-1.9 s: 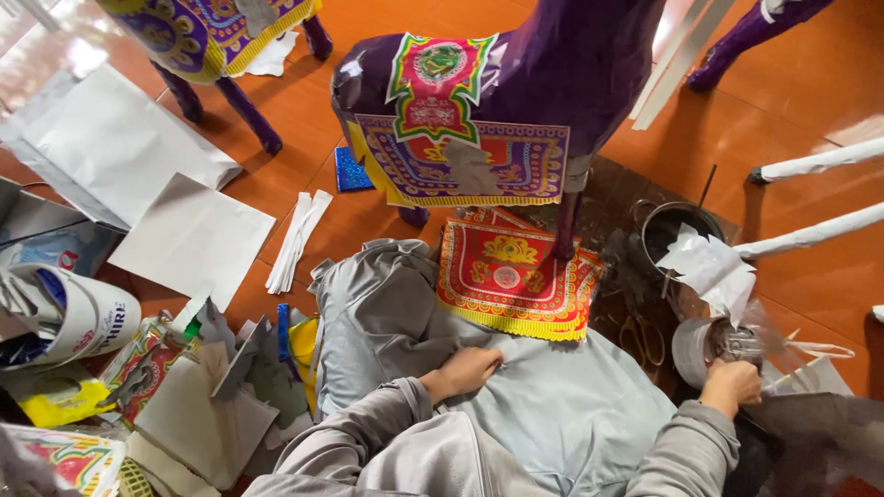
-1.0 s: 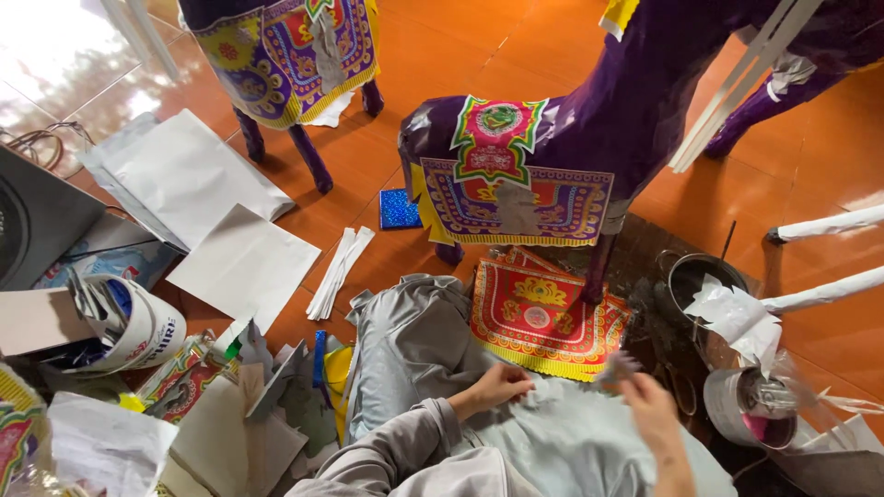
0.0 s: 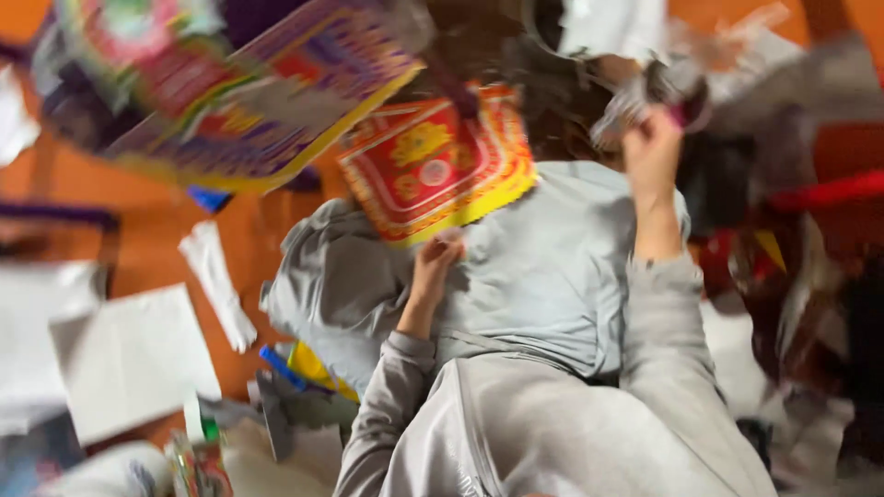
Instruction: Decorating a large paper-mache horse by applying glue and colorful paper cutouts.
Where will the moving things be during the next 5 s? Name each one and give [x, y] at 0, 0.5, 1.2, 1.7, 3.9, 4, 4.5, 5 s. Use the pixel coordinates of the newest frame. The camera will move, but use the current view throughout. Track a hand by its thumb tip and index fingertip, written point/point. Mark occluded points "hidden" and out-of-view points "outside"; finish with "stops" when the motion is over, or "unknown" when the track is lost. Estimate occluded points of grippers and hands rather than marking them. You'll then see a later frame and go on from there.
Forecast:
large purple paper-mache horse: [242, 69] [242, 69] [242, 69] [242, 69] [242, 69] [242, 69] [258, 5] [213, 47]
small silver fringed paper piece: [450, 240] [460, 238] outside [550, 24] hidden hidden hidden hidden
left hand: [459, 246]/[457, 244] [454, 243]/[451, 225] [450, 235]/[461, 220] [455, 228]/[467, 217] outside outside [326, 163]/[324, 150] [418, 196]/[398, 176]
right hand: [624, 129]/[622, 122] [652, 100]/[671, 86] outside [557, 29]/[546, 26] outside outside [449, 63]/[445, 8] [386, 163]/[371, 124]

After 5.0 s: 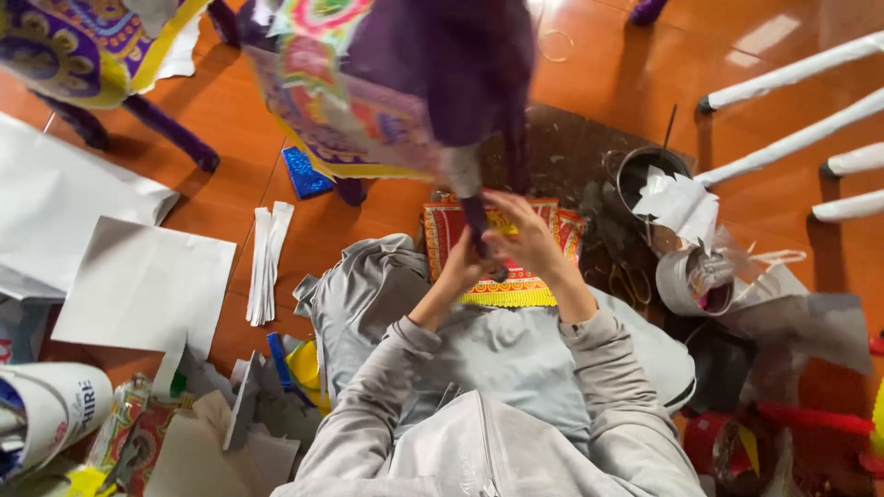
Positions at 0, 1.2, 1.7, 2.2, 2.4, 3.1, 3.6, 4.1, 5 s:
large purple paper-mache horse: [414, 76] [602, 106] [625, 97] [639, 103] [639, 103] [648, 106] [653, 102] [651, 108] [780, 197]
left hand: [501, 258]/[491, 234] [488, 228]/[481, 197] [488, 227]/[485, 192] [476, 170]/[487, 169] [485, 161]/[505, 170] [468, 189]/[481, 185] [547, 187]/[561, 185] [586, 199]/[590, 190] [527, 280]/[532, 276]
right hand: [497, 220]/[503, 185] [588, 225]/[611, 212] [588, 232]/[611, 221] [644, 228]/[644, 216] [654, 221]/[643, 212] [645, 226]/[648, 218] [650, 217]/[651, 209] [634, 235]/[635, 226] [825, 482]/[817, 483]

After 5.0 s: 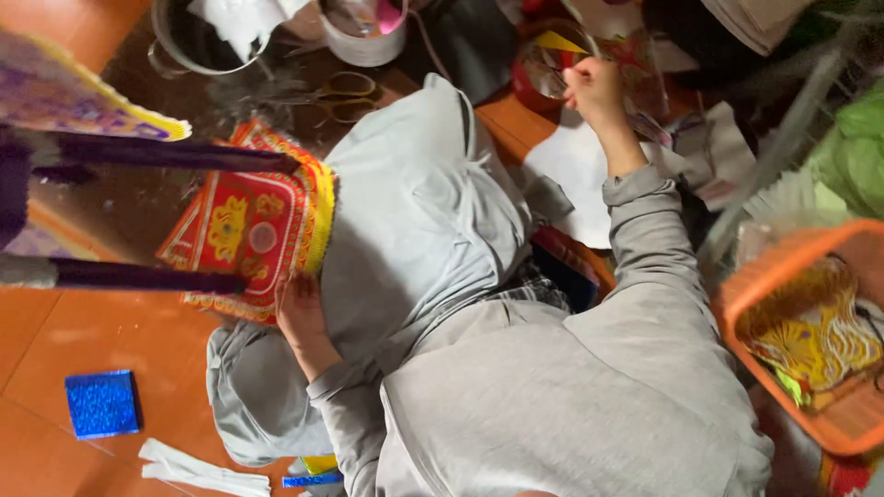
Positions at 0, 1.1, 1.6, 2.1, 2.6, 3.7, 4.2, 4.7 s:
purple paper saddle panel with yellow fringe: hidden hidden [604, 74] [605, 79] [621, 82] [424, 213] [445, 196] [558, 240]
red and yellow paper panel: hidden hidden [627, 61] [631, 65] [652, 70] [417, 168] [630, 104] [677, 56]
left hand: [287, 281]/[285, 271] [283, 287]/[282, 275] [279, 292]/[278, 280] [278, 291]/[278, 280] [275, 291]/[275, 281] [402, 244]/[398, 218] [407, 260]/[407, 239] [506, 261]/[510, 239]
right hand: [562, 71]/[563, 77] [598, 83]/[608, 79] [633, 72]/[635, 75] [630, 79]/[630, 75] [654, 67]/[654, 76] [461, 181]/[459, 158] [686, 87]/[706, 65] [700, 75]/[697, 61]

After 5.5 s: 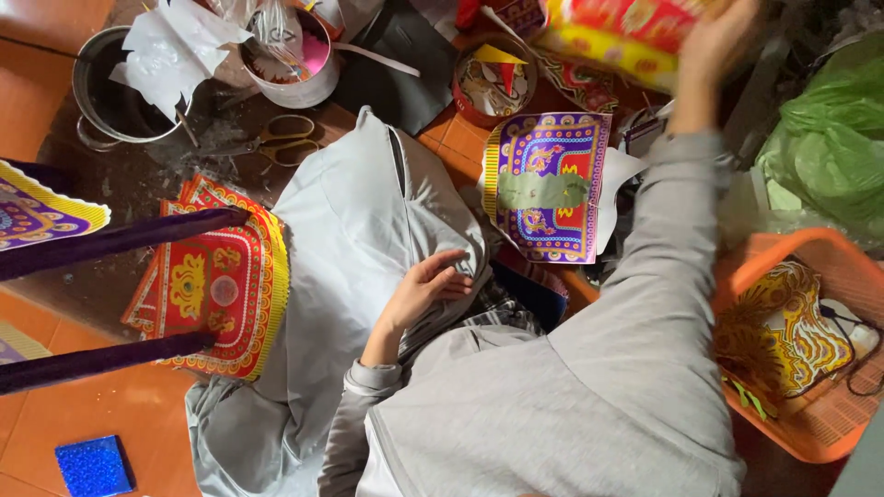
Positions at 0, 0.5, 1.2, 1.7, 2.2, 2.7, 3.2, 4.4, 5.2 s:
red and yellow paper panel: [622, 30] hidden hidden [630, 90] [630, 90] hidden hidden hidden hidden
purple and yellow curved paper cutout with white back: [646, 131] [646, 131] [677, 133] [656, 156] [206, 380] outside [115, 465] [188, 382] [209, 381]
thin glue brush: [186, 127] [186, 127] [186, 127] [186, 127] [186, 127] [186, 127] [186, 127] [299, 239] [246, 314]
left hand: [451, 269]/[465, 255] [447, 263]/[462, 250] [447, 279]/[461, 263] [454, 299]/[466, 281] [378, 304]/[380, 278] [216, 474]/[129, 449] [246, 404]/[236, 386] [261, 382]/[219, 375] [231, 377]/[216, 372]

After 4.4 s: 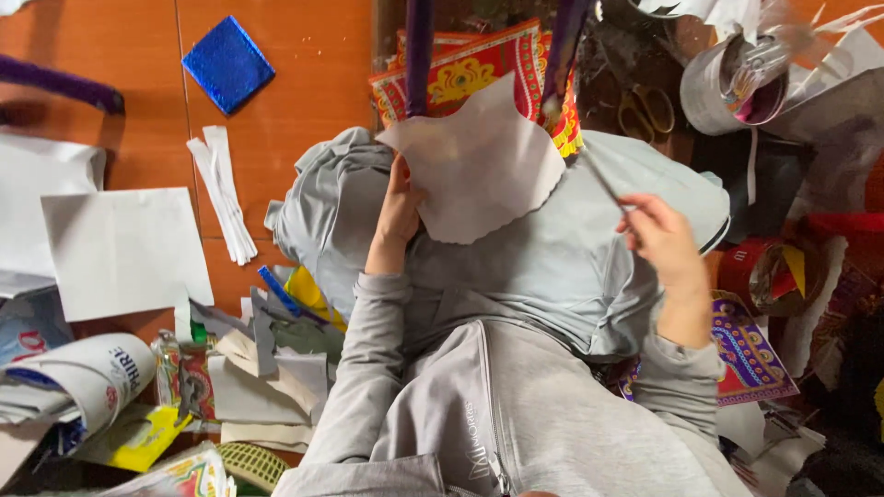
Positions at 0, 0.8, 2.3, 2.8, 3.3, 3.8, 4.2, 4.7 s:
purple and yellow curved paper cutout with white back: [477, 166] [465, 176] [450, 170] [448, 167] [442, 163] [447, 166] [455, 164] [470, 170]
thin glue brush: [605, 185] [483, 148] [428, 189] [417, 184] [425, 178] [452, 233] [526, 223] [524, 144]
left hand: [427, 195]/[411, 147] [412, 160]/[402, 138] [407, 175]/[401, 150] [409, 176]/[400, 147] [380, 158]/[400, 144] [388, 159]/[395, 151] [390, 156]/[400, 148] [395, 162]/[405, 150]
right hand: [634, 214]/[623, 197] [517, 188]/[507, 166] [476, 217]/[470, 204] [474, 201]/[462, 190] [479, 203]/[471, 192] [499, 264]/[491, 251] [569, 254]/[557, 240] [564, 172]/[549, 158]

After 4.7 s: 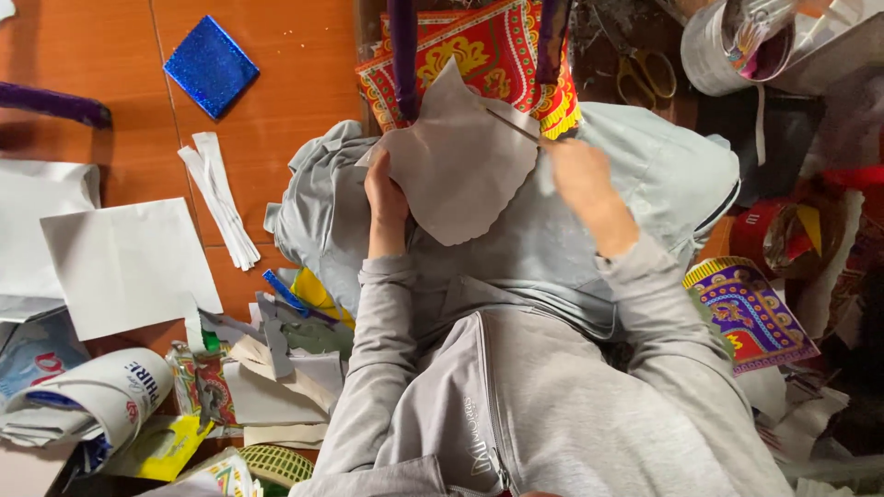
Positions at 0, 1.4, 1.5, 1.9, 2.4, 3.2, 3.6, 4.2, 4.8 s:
purple and yellow curved paper cutout with white back: [459, 159] [455, 175] [457, 176] [472, 175] [483, 182] [477, 194] [435, 196] [489, 173] outside
thin glue brush: [515, 127] outside outside outside [686, 56] hidden hidden hidden hidden
left hand: [385, 152]/[394, 140] [387, 157]/[396, 162] [397, 164]/[401, 170] [424, 182]/[413, 164] [439, 191]/[420, 154] [400, 176]/[406, 154] [387, 166]/[393, 141] [318, 103]/[348, 106] outside
right hand: [557, 155]/[542, 141] [721, 49]/[722, 32] [711, 42]/[712, 23] [700, 40]/[705, 20] [606, 101]/[615, 83] [449, 158]/[454, 147] [450, 244]/[446, 236] [571, 136]/[569, 132] outside

